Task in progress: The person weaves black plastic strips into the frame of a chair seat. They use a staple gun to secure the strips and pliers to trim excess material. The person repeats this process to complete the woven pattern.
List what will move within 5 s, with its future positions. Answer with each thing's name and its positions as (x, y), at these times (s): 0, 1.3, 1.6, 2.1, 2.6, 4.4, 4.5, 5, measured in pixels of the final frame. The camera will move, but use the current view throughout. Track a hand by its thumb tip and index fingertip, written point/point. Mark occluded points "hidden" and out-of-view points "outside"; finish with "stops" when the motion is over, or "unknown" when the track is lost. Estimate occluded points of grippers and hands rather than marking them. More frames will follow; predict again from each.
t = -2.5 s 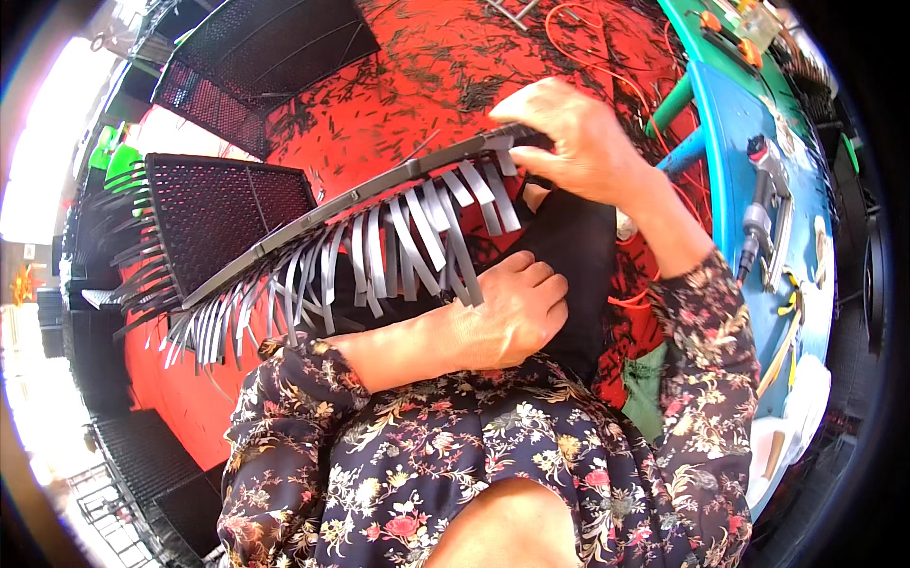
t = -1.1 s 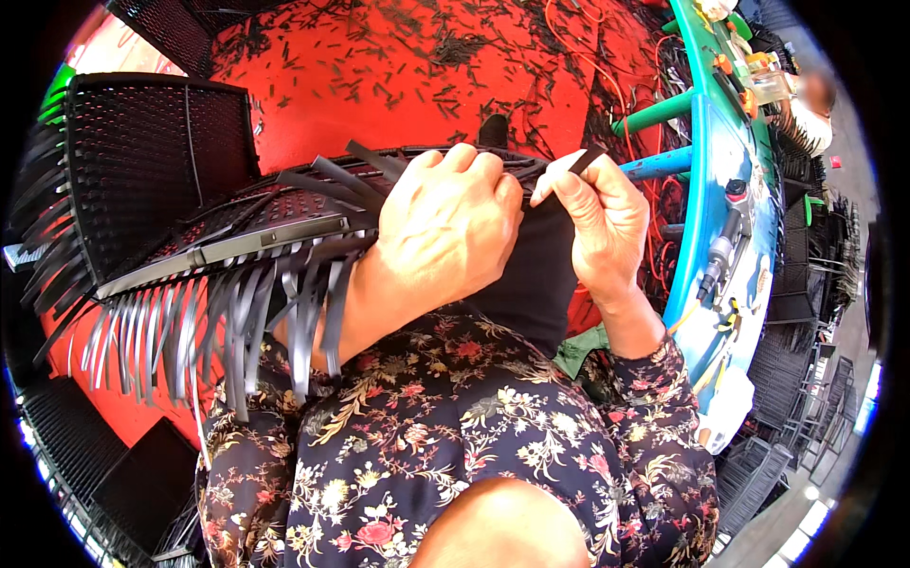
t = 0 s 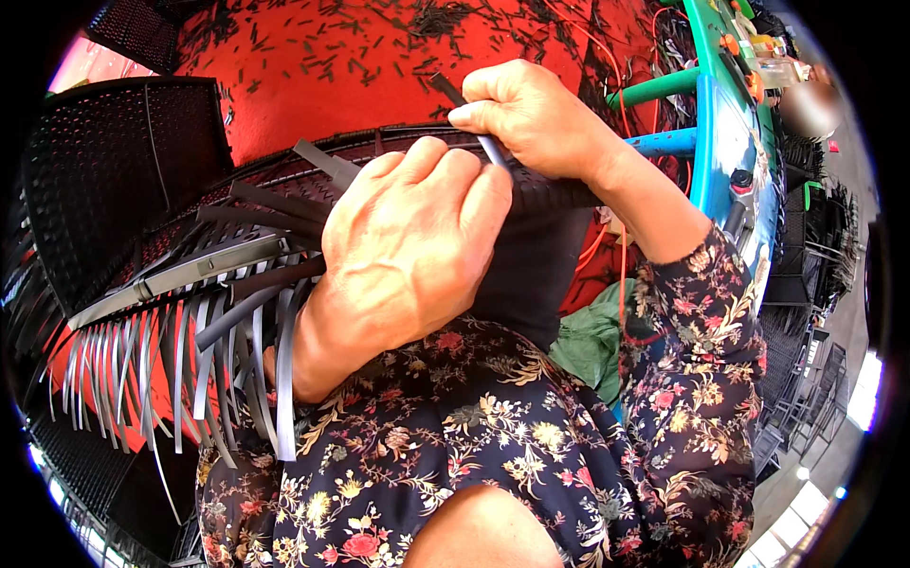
black woven chair seat frame: (320, 227) (267, 160) (259, 163) (250, 173) (246, 183) (273, 178) (273, 164) (359, 120)
left hand: (474, 221)/(490, 183) (427, 129)/(473, 88) (423, 144)/(476, 93) (419, 159)/(477, 104) (422, 136)/(460, 100) (448, 148)/(466, 114) (445, 135)/(461, 101) (350, 80)/(358, 54)
right hand: (449, 119)/(483, 125) (465, 67)/(444, 69) (463, 78)/(440, 74) (454, 95)/(437, 87) (479, 57)/(457, 45) (464, 99)/(459, 96) (458, 84)/(457, 79) (630, 145)/(669, 129)

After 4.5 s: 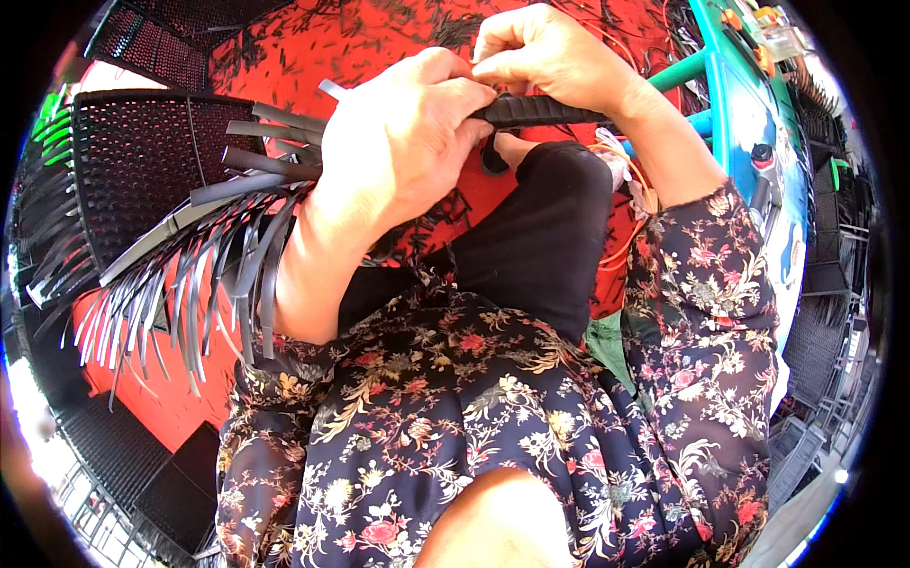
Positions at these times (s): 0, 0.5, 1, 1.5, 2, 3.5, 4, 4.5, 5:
black woven chair seat frame: (310, 168) (388, 120) (262, 174) (285, 164) (270, 170) (247, 150) (252, 152) (348, 107) (303, 99)
gray pneumatic staple gun: (761, 173) (761, 173) (758, 191) (727, 101) (539, 110) (432, 91) (517, 45) (720, 122) (713, 125)
left hand: (472, 127)/(482, 92) (374, 84)/(378, 59) (399, 112)/(393, 90) (420, 90)/(407, 74) (421, 90)/(416, 71) (389, 72)/(391, 50) (378, 84)/(381, 58) (338, 75)/(334, 62) (249, 73)/(240, 35)
right hand: (479, 77)/(478, 72) (660, 123)/(695, 102) (735, 177)/(745, 187) (740, 129)/(731, 126) (585, 211)/(584, 193) (547, 183)/(552, 186) (618, 108)/(599, 104) (702, 127)/(729, 119) (747, 269)/(766, 273)

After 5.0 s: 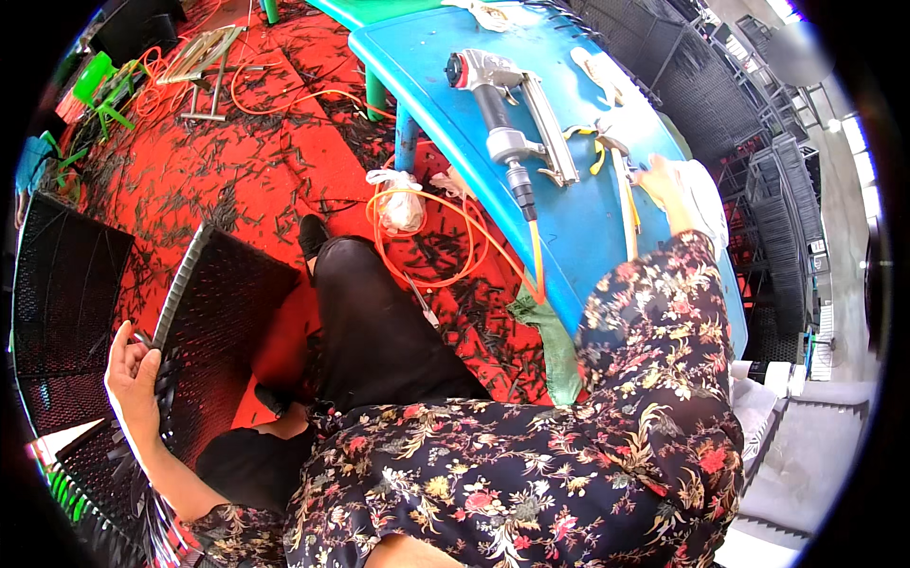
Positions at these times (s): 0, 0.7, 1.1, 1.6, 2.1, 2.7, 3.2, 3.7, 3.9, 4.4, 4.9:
black woven chair seat frame: (199, 348) (178, 386) (186, 386) (156, 422) (159, 428) (187, 409) (168, 414) (172, 421) (168, 428) (188, 426) (181, 394)
yellow-handled cutting pliers: (634, 199) (633, 200) (635, 114) (203, 274) (197, 292) (623, 180) (616, 200) (599, 250) stops
left hand: (152, 351)/(129, 323) (158, 327)/(133, 293) (160, 304)/(148, 274) (170, 324)/(163, 291) (183, 332)/(181, 300) (145, 336)/(129, 288) (160, 328)/(140, 278) (186, 301)/(130, 275) (169, 306)/(116, 294) (195, 308)/(181, 303) (272, 287)/(177, 240)
right hand: (633, 176)/(652, 161) (628, 213)/(633, 181) (638, 130)/(645, 119) (277, 243)/(230, 204) (265, 235)/(236, 210) (596, 151)/(619, 132) (200, 308)/(190, 285) (215, 282)/(204, 268) (222, 298)/(216, 286) (223, 275)/(229, 292) (217, 322)/(207, 320)

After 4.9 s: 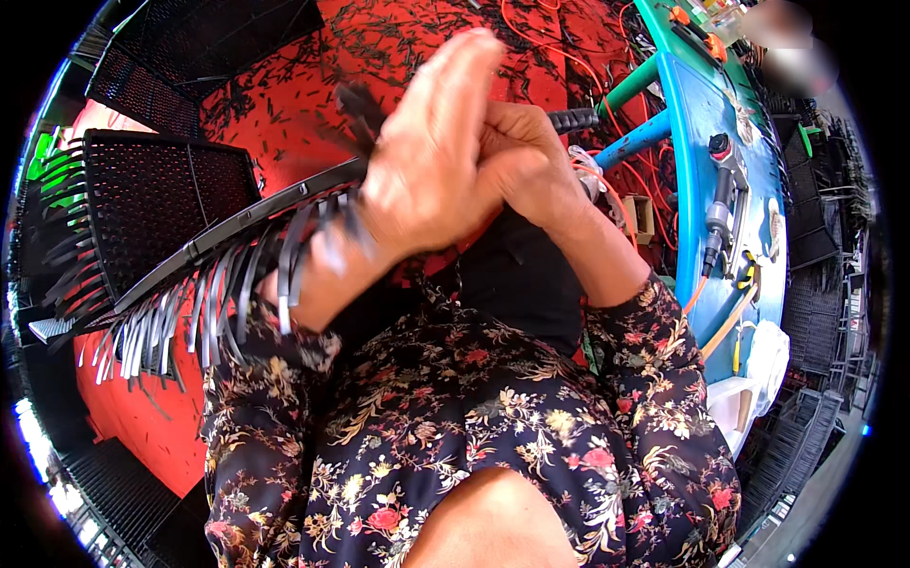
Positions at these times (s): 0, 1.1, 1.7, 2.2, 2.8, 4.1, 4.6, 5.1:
black woven chair seat frame: (341, 182) (320, 244) (319, 241) (312, 222) (307, 227) (269, 206) (297, 220) (301, 222)
left hand: (539, 168)/(495, 50) (453, 198)/(446, 183) (450, 200)/(455, 162) (436, 182)/(455, 147) (425, 176)/(450, 141) (391, 137)/(384, 36) (425, 159)/(411, 81) (428, 163)/(429, 122)
right hand: (459, 149)/(438, 138) (508, 126)/(548, 204) (369, 66)/(395, 74) (405, 95)/(405, 90) (429, 103)/(415, 110) (433, 145)/(423, 130) (432, 92)/(443, 81) (409, 106)/(411, 106)

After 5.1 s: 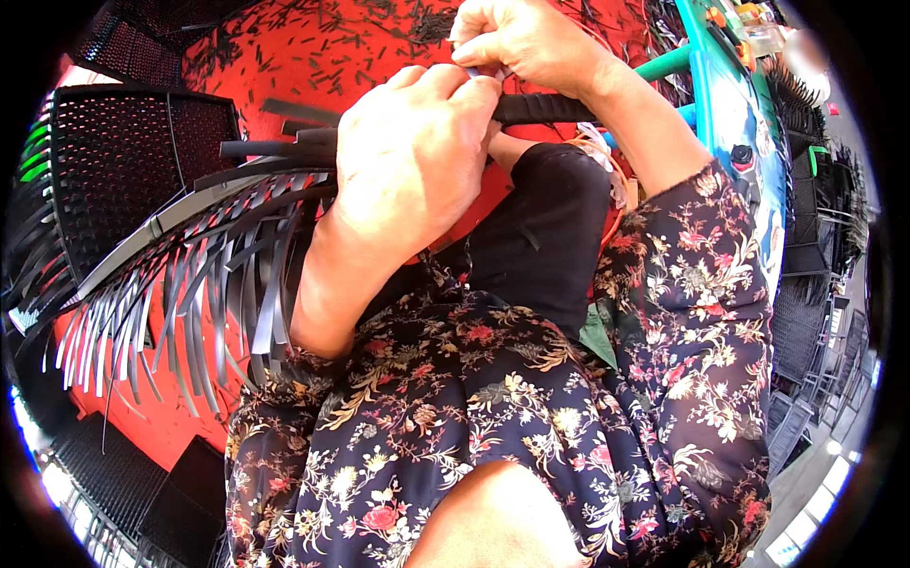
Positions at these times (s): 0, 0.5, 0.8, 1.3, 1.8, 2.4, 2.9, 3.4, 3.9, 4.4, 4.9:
black woven chair seat frame: (320, 170) (434, 120) (296, 149) (318, 150) (296, 164) (297, 171) (301, 166) (292, 165) (349, 138) (331, 121) (289, 156)
gray pneumatic staple gun: (744, 170) (744, 170) (734, 211) (761, 176) (619, 153) (608, 160) (609, 157) (779, 189) (763, 170) (703, 138) (703, 138)
left hand: (479, 127)/(490, 83) (428, 96)/(426, 69) (452, 121)/(432, 109) (453, 118)/(459, 93) (434, 117)/(463, 80) (460, 109)/(475, 61) (463, 115)/(482, 40) (430, 107)/(433, 44) (311, 107)/(304, 36) (275, 71)/(229, 5) (319, 55)/outside
right hand: (460, 59)/(461, 60) (697, 98)/(708, 96) (716, 193)/(732, 214) (760, 171)/(758, 176) (627, 266)/(626, 256) (613, 260)/(606, 229) (606, 248)/(587, 219) (728, 155)/(729, 131) (690, 128)/(715, 138) (719, 313)/(740, 278) (732, 313)/(741, 290)

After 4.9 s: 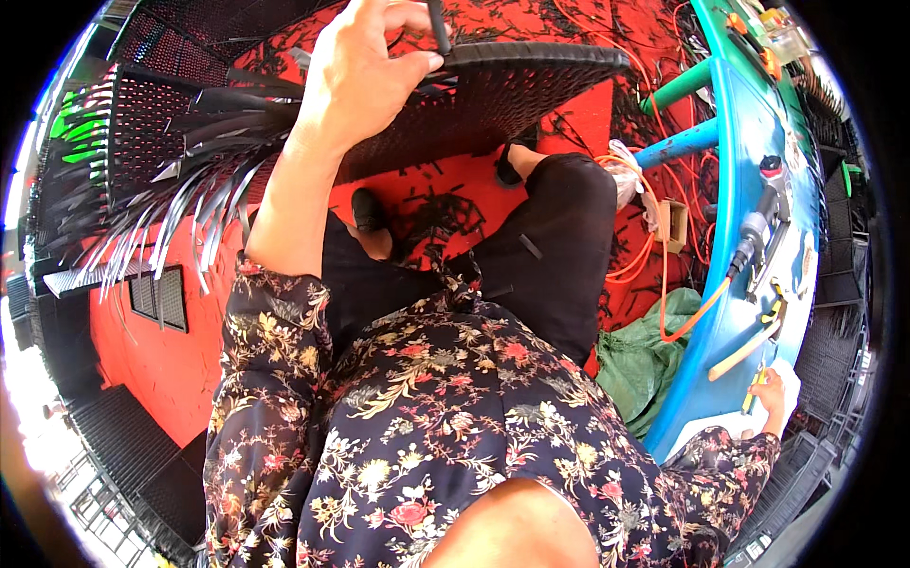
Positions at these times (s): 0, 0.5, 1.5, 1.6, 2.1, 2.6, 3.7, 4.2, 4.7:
black woven chair seat frame: (377, 142) (386, 141) (311, 136) (301, 136) (375, 152) (331, 150) (358, 158) (365, 178) (360, 170)
yellow-handled cutting pliers: (758, 383) (764, 207) (718, 117) (777, 231) hidden hidden (746, 338) hidden hidden
left hand: (425, 55)/outside (452, 43)/(450, 30) (481, 153)/(489, 116) (486, 154)/(478, 133) (411, 51)/outside (424, 30)/outside (508, 119)/(517, 94) (518, 141)/(515, 130) (519, 143)/(516, 112)
right hand: (753, 393)/(767, 371) (746, 214)/(760, 172) (698, 127)/(706, 98) (764, 229)/(773, 214) (745, 249)/(755, 230) (500, 106)/(497, 80) (598, 96)/(596, 124) (572, 72)/(580, 110) (479, 29)/(517, 38)

